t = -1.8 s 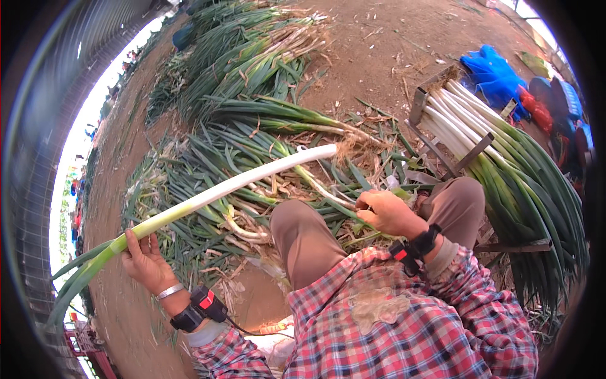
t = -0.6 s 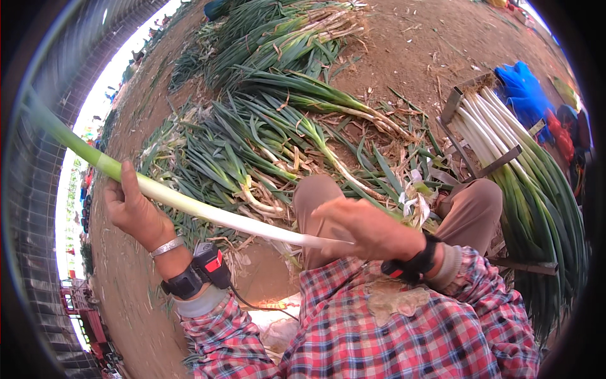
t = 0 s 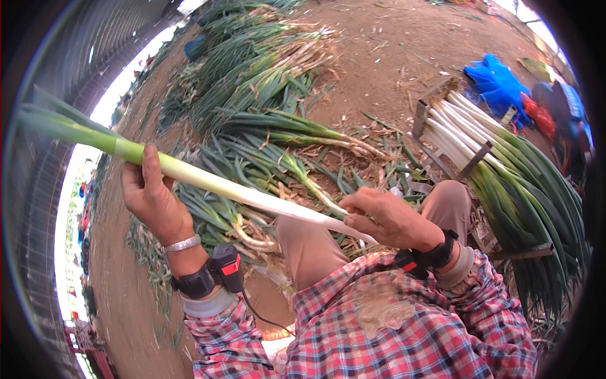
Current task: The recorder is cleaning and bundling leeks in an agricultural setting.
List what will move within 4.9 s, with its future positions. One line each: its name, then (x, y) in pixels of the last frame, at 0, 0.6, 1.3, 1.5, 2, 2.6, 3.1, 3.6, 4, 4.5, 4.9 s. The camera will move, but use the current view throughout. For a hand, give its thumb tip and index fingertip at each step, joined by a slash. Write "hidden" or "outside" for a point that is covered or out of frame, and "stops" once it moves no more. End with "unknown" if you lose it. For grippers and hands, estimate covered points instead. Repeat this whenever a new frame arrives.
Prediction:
long leek with white stalk and green leaves: (185, 172) (281, 112) (291, 131) (289, 128) (182, 185) (203, 171) (220, 175) (222, 100) (320, 95) (272, 137) (246, 170)
left hand: (146, 146)/(148, 149) (263, 58)/(248, 73) (275, 72)/(264, 88) (266, 70)/(255, 85) (97, 128)/(104, 132) (113, 151)/(131, 131) (118, 167)/(137, 155) (127, 130)/(141, 123) (191, 101)/(219, 75) (156, 157)/(167, 129) (133, 197)/(140, 173)
right hand: (349, 225)/(345, 209) (363, 207)/(368, 194) (359, 212)/(367, 201) (361, 219)/(372, 209) (398, 247)/(394, 241) (308, 201)/(307, 178) (375, 257)/(377, 246) (386, 242)/(386, 238) (429, 182)/(435, 179) (483, 125)/(475, 124) (489, 143)/(486, 143)

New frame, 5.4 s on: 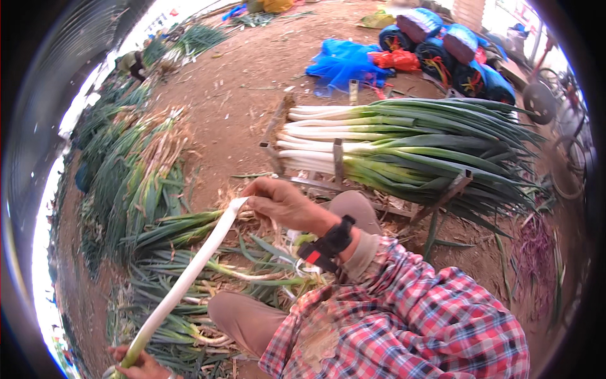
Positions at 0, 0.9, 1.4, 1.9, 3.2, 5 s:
long leek with white stalk and green leaves: (169, 303) (165, 182) outside (372, 130) (386, 115) hidden
leek with curved stalk and forked leaves: (216, 267) (216, 267) (216, 267) (216, 267) (216, 267) (190, 266)
left hand: (113, 358)/(111, 344) (103, 232)/(121, 191) (166, 186)/(185, 171) (237, 237)/(243, 237) (262, 231)/(268, 234) (202, 286)/(208, 279)
right hand: (256, 203)/(253, 189) (173, 215)/(145, 202) outside (375, 134)/(366, 124) (380, 118)/(373, 113) (241, 279)/(250, 278)

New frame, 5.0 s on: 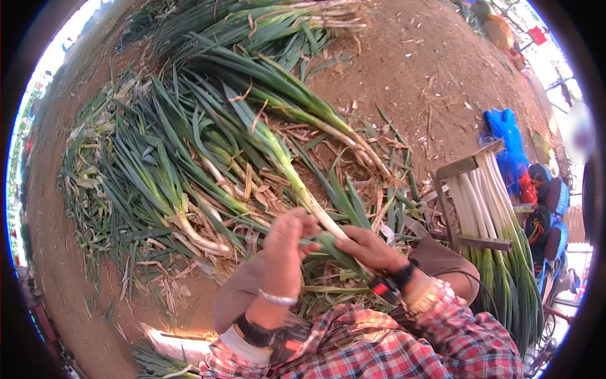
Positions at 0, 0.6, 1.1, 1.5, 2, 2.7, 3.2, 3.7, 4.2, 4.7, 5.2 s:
leek with curved stalk and forked leaves: (282, 163) (337, 249) (434, 200) (354, 266) (267, 264) (314, 251) (199, 202) (275, 259) (260, 254) (256, 250) (200, 219)
left hand: (298, 224)/(309, 216) (367, 294)/(374, 264) (392, 347)/(390, 326) (406, 339)/(415, 263) (237, 258)/(268, 201) (388, 335)/(406, 257) (181, 320)/(195, 214) outside/(339, 364) (323, 340)/(274, 304) (302, 306)/(249, 263) (162, 229)/(190, 218)
right hand: (339, 247)/(338, 245) (380, 339)/(369, 311) (408, 323)/(430, 294) (389, 334)/(414, 330) (372, 356)/(370, 352) (380, 356)/(385, 338) (383, 312)/(392, 292) (368, 355)/(383, 342) (344, 356)/(358, 354) (346, 355)/(354, 357) outside/(367, 376)

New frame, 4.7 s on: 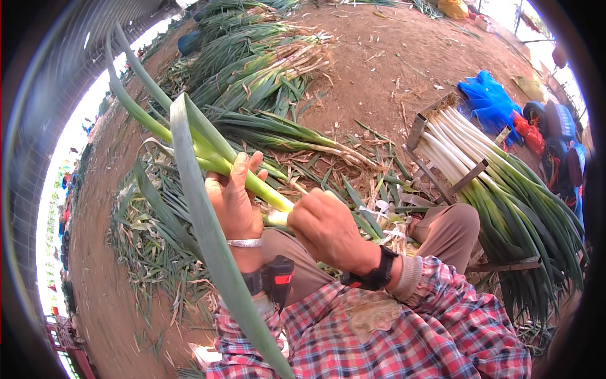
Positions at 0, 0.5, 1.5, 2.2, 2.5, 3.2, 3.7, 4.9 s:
leek with curved stalk and forked leaves: (248, 180) (232, 199) (163, 209) (177, 238) (166, 249) (184, 247) (166, 245) hidden
left hand: (244, 156)/(232, 153) (208, 170)/(220, 171) (122, 186)/(141, 174) (138, 208)/(151, 193) (123, 223)/(135, 208) (122, 239)/(132, 222) (115, 225)/(125, 219) (411, 136)/(413, 140)
right hand: (298, 230)/(298, 223) (326, 268)/(329, 263) (331, 250)/(328, 224) (342, 209)/(341, 222) (371, 223)/(371, 213) (298, 257)/(305, 253) (375, 217)/(374, 227) unknown

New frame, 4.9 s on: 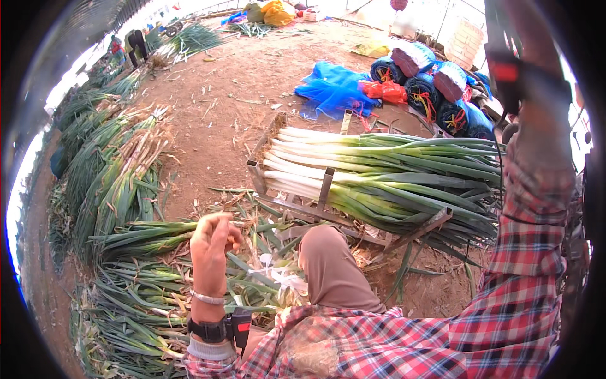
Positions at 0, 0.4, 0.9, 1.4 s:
leek with curved stalk and forked leaves: hidden (376, 170) (362, 168) hidden
left hand: (224, 220)/(231, 218) (222, 253)/(226, 254) (234, 257)/(238, 257) (291, 300)/(290, 290)
right hand: (443, 27)/outside (358, 171)/(352, 163) (361, 174)/(352, 169) (332, 141)/(322, 135)

